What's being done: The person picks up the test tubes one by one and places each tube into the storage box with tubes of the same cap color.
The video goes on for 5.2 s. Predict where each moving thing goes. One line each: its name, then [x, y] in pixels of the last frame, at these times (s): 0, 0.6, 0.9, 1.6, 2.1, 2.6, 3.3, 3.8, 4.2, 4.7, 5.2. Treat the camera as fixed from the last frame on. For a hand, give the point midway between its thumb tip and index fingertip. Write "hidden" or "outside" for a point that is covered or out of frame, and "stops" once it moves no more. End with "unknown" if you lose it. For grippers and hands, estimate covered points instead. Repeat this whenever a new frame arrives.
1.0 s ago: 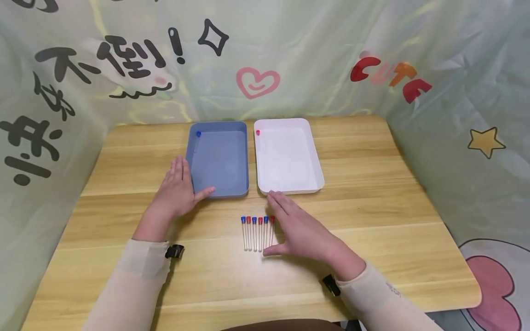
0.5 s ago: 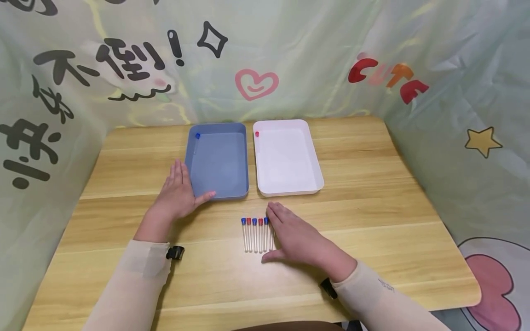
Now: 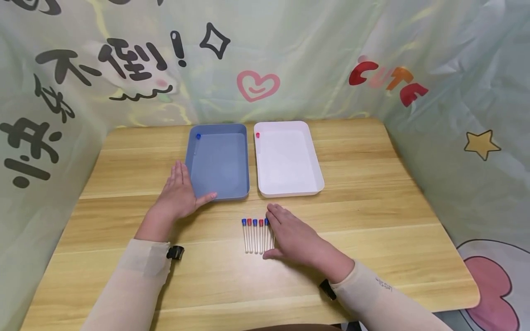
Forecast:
blue-capped test tube: [266, 235] [265, 235] [266, 235] [267, 233] [265, 227] [260, 220] [251, 208] [242, 203] [235, 197] [232, 188] [228, 177]

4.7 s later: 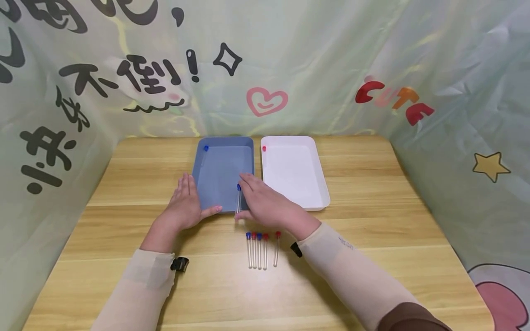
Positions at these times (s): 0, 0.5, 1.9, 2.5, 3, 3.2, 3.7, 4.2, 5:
blue-capped test tube: [238, 200] [235, 189] hidden [218, 192] stops
right hand: [241, 199] [237, 188] unknown

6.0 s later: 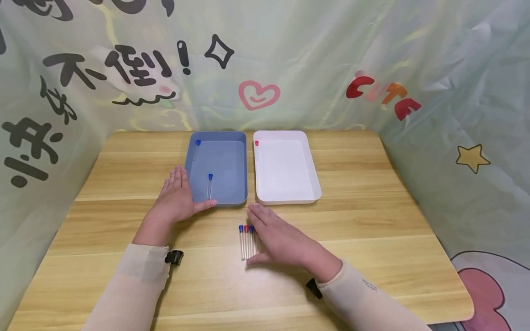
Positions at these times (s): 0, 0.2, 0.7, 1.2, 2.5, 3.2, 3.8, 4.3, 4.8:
blue-capped test tube: [252, 243] [252, 243] [252, 243] [252, 242] [250, 240] [249, 234] [244, 223] [241, 217] [239, 212]

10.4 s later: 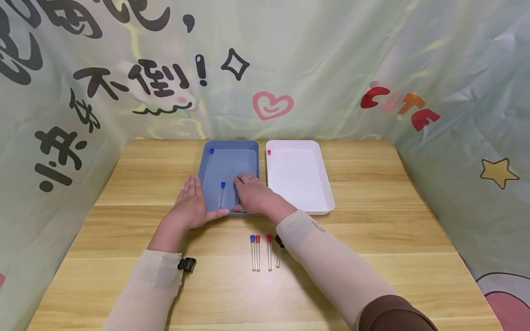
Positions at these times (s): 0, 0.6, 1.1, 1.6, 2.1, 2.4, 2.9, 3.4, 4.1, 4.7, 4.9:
right hand: [237, 194] [240, 192] [251, 195] [258, 208] [258, 238] [256, 248] [255, 253] [254, 254] unknown

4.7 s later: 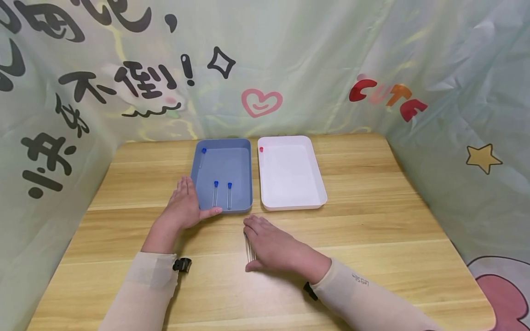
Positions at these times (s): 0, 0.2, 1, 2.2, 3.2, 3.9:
blue-capped test tube: [248, 247] [249, 246] [249, 240] [249, 217] [244, 201] [241, 192]
right hand: [249, 249] [249, 247] [250, 240] [250, 215] [245, 200] [242, 191]

